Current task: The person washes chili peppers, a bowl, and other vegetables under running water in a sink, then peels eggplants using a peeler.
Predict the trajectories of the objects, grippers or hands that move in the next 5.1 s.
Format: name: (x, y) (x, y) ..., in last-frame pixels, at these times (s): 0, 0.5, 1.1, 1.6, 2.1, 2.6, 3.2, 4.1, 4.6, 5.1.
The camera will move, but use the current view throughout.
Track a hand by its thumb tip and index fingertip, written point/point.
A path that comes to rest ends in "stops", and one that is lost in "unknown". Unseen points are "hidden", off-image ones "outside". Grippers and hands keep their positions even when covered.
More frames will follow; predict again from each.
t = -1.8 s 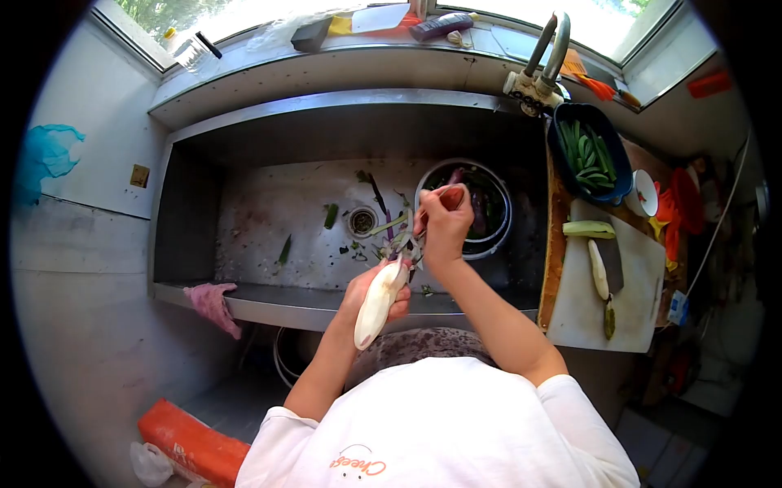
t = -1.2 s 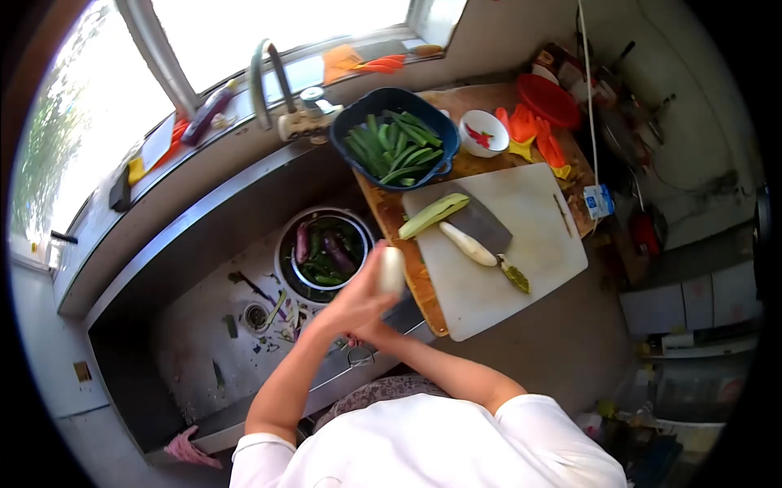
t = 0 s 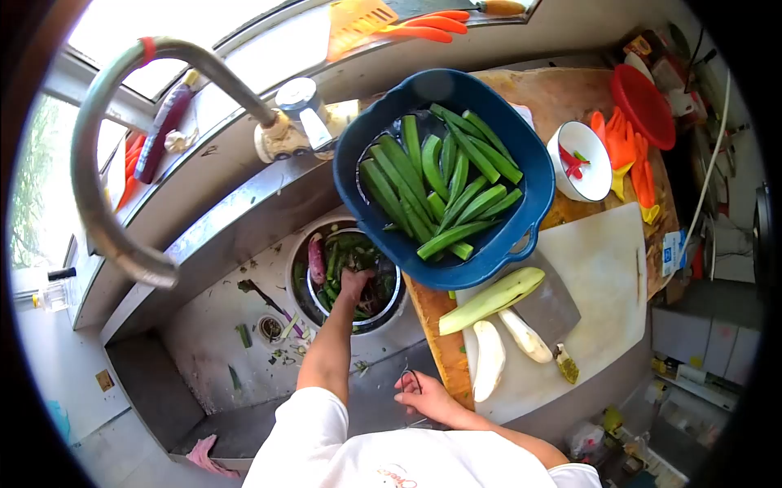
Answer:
large purple eggplant with green flesh: (368, 293) (330, 307) (248, 432) (239, 461) (250, 443) (244, 440) (250, 442) (241, 432) (244, 433) (256, 446)
metal vegetable peeler: (412, 398) (406, 399) (302, 453) (234, 440) outside (220, 480) (215, 466) (229, 463) (223, 464) (224, 419)
left hand: (375, 274)/(361, 263) (311, 285)/(315, 282) (201, 437)/(220, 430) outside/(205, 446) (225, 446)/(228, 453) (218, 444)/(224, 445) (220, 443)/(228, 443) (214, 437)/(228, 437) (215, 436)/(225, 433) (223, 447)/(243, 448)
right hand: (395, 397)/(398, 388) (388, 390)/(390, 380) (274, 455)/(261, 428) (216, 431)/(229, 430) (200, 482)/(204, 476) (194, 462)/(198, 461) (189, 445)/(191, 443) (197, 437)/(204, 437) (196, 442)/(201, 440) (196, 389)/(208, 394)

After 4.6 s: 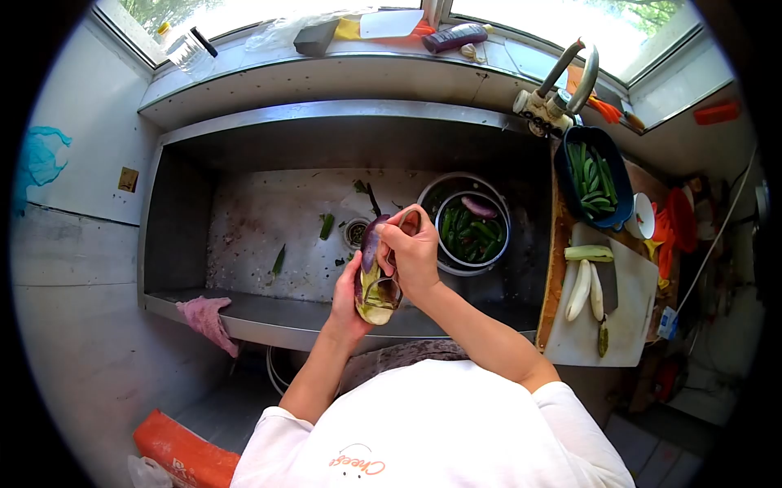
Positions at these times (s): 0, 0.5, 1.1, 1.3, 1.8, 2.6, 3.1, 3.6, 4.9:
large purple eggplant with green flesh: (376, 271) (391, 287) (386, 269) (397, 295) (390, 286) (389, 297) (379, 317) (371, 286) (388, 304)
metal vegetable peeler: (391, 268) (436, 220) (400, 274) (430, 234) (447, 227) (459, 226) (441, 250) (417, 267) (423, 227)
left hand: (357, 252)/(382, 250) (369, 264)/(406, 269) (367, 243)/(397, 249) (382, 267)/(411, 282) (365, 256)/(404, 271) (369, 272)/(397, 280) (383, 319)/(371, 279) (353, 266)/(386, 271) (373, 274)/(402, 290)
right hand: (382, 227)/(395, 226) (451, 176)/(462, 185) (392, 233)/(406, 235) (435, 185)/(446, 193) (472, 182)/(482, 192) (482, 177)/(493, 189) (460, 191)/(472, 204) (428, 216)/(442, 225) (441, 175)/(453, 187)

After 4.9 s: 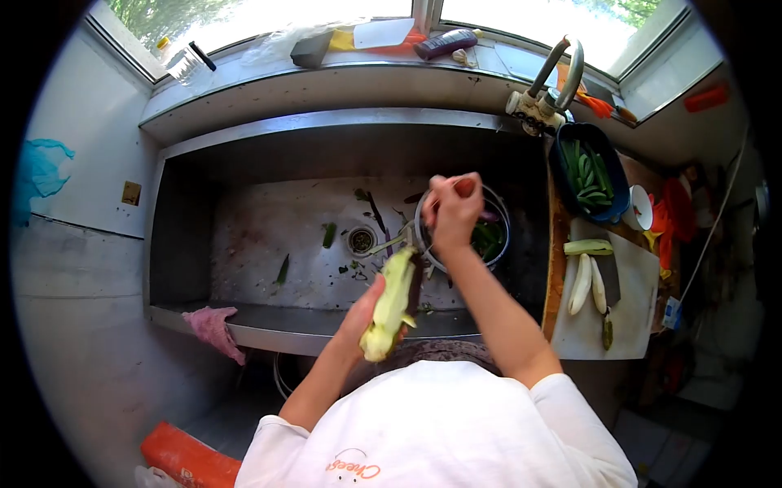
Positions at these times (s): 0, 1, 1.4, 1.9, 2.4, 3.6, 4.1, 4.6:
large purple eggplant with green flesh: (392, 304) (392, 304) (384, 289) (376, 299) (377, 267) (375, 264) (377, 272) (378, 281)
metal vegetable peeler: (423, 227) (418, 231) (410, 241) (411, 236) (392, 275) (400, 265) (394, 266) (416, 234)
left hand: (377, 275)/(405, 290) (380, 274)/(412, 291) (388, 277)/(396, 266) (388, 289)/(386, 266) (363, 239)/(389, 244) (350, 247)/(379, 235) (367, 246)/(394, 255) (369, 253)/(399, 267)
right hand: (438, 177)/(449, 187) (428, 182)/(441, 190) (414, 197)/(430, 205) (418, 189)/(432, 197) (389, 229)/(405, 233) (402, 220)/(418, 226) (387, 218)/(403, 221) (422, 184)/(436, 191)

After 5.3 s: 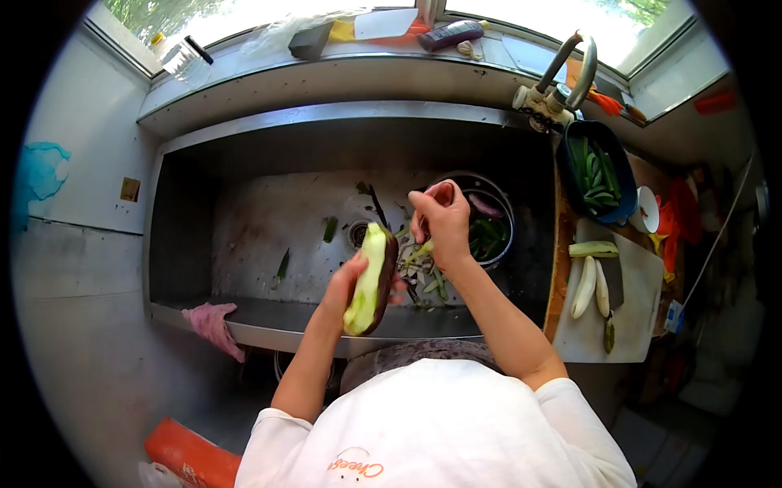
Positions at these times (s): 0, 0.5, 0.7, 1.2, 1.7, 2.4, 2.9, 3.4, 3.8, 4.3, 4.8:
large purple eggplant with green flesh: (371, 279) (381, 264) (382, 269) (372, 289) (384, 285) (372, 276) (395, 301) (373, 286) (375, 297) (375, 290) (387, 299)
metal vegetable peeler: (422, 237) (397, 274) (398, 276) (410, 245) (397, 270) (388, 283) (419, 235) (407, 249) (413, 240) stops
left hand: (367, 253)/(390, 251) (365, 230)/(393, 228) (369, 234)/(397, 232) (357, 255)/(389, 259) (365, 249)/(396, 261) (359, 239)/(389, 244) (383, 262)/(411, 287) (390, 288)/(378, 245) (386, 305)/(381, 256) (361, 252)/(393, 263) (372, 259)/(403, 275)
right hand: (414, 196)/(429, 202) (398, 227)/(412, 232) (392, 228)/(406, 233) (414, 195)/(427, 202) (392, 218)/(407, 225) (383, 227)/(396, 228) (426, 177)/(437, 184) (423, 190)/(433, 196) (428, 181)/(437, 190) (430, 183)/(441, 192) (420, 180)/(429, 191)

